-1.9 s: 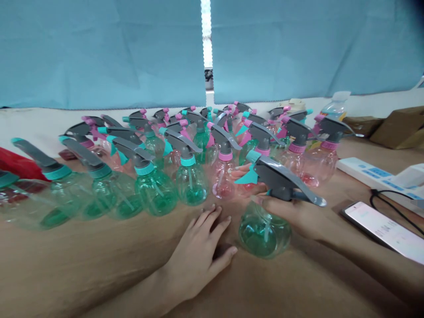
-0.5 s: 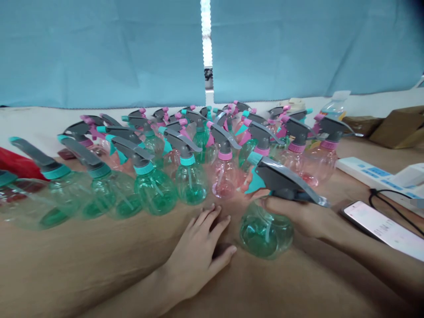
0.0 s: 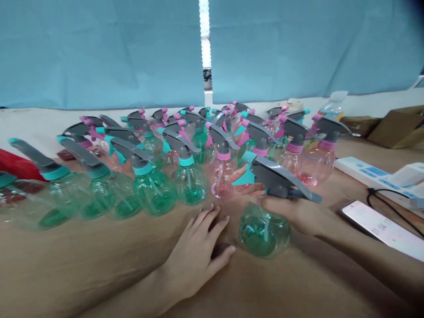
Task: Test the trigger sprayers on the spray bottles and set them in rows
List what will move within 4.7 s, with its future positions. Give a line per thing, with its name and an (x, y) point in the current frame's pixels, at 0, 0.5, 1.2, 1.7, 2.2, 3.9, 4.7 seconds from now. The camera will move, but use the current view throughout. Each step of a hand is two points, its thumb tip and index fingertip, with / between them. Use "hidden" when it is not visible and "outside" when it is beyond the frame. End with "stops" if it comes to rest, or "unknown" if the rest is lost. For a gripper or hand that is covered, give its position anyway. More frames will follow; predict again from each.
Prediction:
green spray bottle with grey trigger head: (264, 222) (264, 222) (214, 254) outside outside outside outside
green spray bottle with grey trigger head: (29, 201) (29, 201) (29, 201) (29, 201) (29, 201) outside (236, 261)
left hand: (232, 250)/(229, 220) (232, 249)/(229, 220) (206, 292)/(198, 237) outside outside unknown

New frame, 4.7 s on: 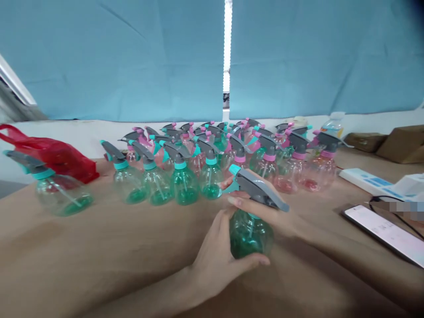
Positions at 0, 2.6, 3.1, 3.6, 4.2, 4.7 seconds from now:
green spray bottle with grey trigger head: (251, 229) hidden (259, 216) stops
left hand: (270, 264)/(245, 204) (246, 251)/(236, 214) stops

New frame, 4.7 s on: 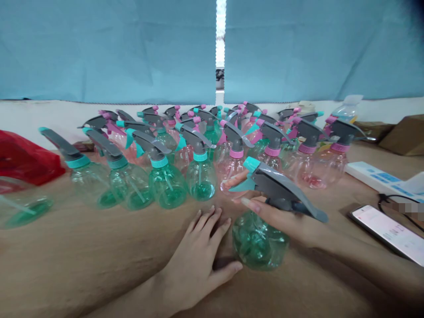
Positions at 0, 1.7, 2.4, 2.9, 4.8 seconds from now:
right hand: (241, 202)/(227, 200) (246, 201)/(237, 190) (244, 201)/(235, 184) (246, 198)/(237, 185) (248, 197)/(237, 189)

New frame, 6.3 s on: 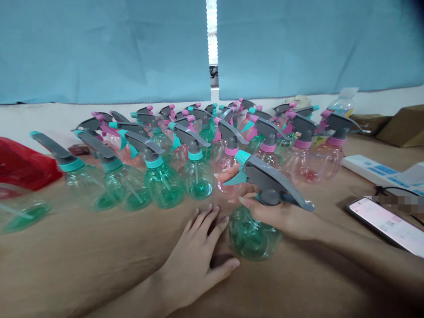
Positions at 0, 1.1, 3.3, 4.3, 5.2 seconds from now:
green spray bottle with grey trigger head: (256, 225) (258, 226) outside (51, 207) (44, 197)
green spray bottle with grey trigger head: (86, 185) (86, 185) (86, 185) (86, 198) (86, 297)
right hand: (242, 198)/(221, 175) (250, 205)/(239, 192) outside (47, 169)/(77, 160) outside/(20, 290)

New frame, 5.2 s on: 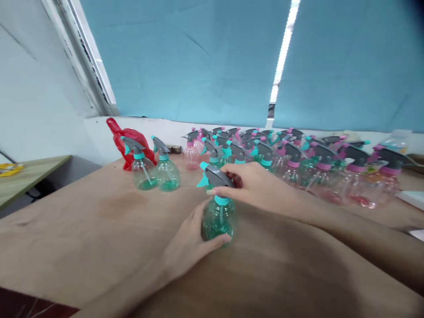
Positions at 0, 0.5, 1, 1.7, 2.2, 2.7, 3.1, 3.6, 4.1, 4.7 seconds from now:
green spray bottle with grey trigger head: (219, 216) (315, 223) (335, 203) (334, 200) stops
left hand: (226, 235)/(215, 199) (322, 252)/(298, 201) (307, 243)/(293, 201) (300, 237)/(289, 210) stops
right hand: (216, 191)/(226, 189) (299, 207)/(292, 188) (323, 189)/(312, 174) (323, 188)/(332, 196) (320, 188)/(322, 190) (320, 187)/(309, 174) (319, 187)/(312, 175) (320, 191)/(310, 178) (326, 186)/(318, 179) (319, 187)/(305, 167)

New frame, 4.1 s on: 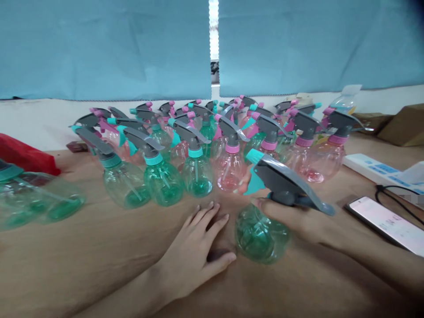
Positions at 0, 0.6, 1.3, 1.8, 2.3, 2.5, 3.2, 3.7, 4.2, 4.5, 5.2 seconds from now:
right hand: (255, 200)/(244, 190) (247, 201)/(231, 169) (250, 199)/(233, 185) (248, 200)/(234, 191) (253, 203)/(248, 211) (255, 203)/(252, 212) (247, 205)/(232, 180) (246, 198)/(243, 204) (248, 198)/(249, 210) (247, 197)/(246, 203) unknown

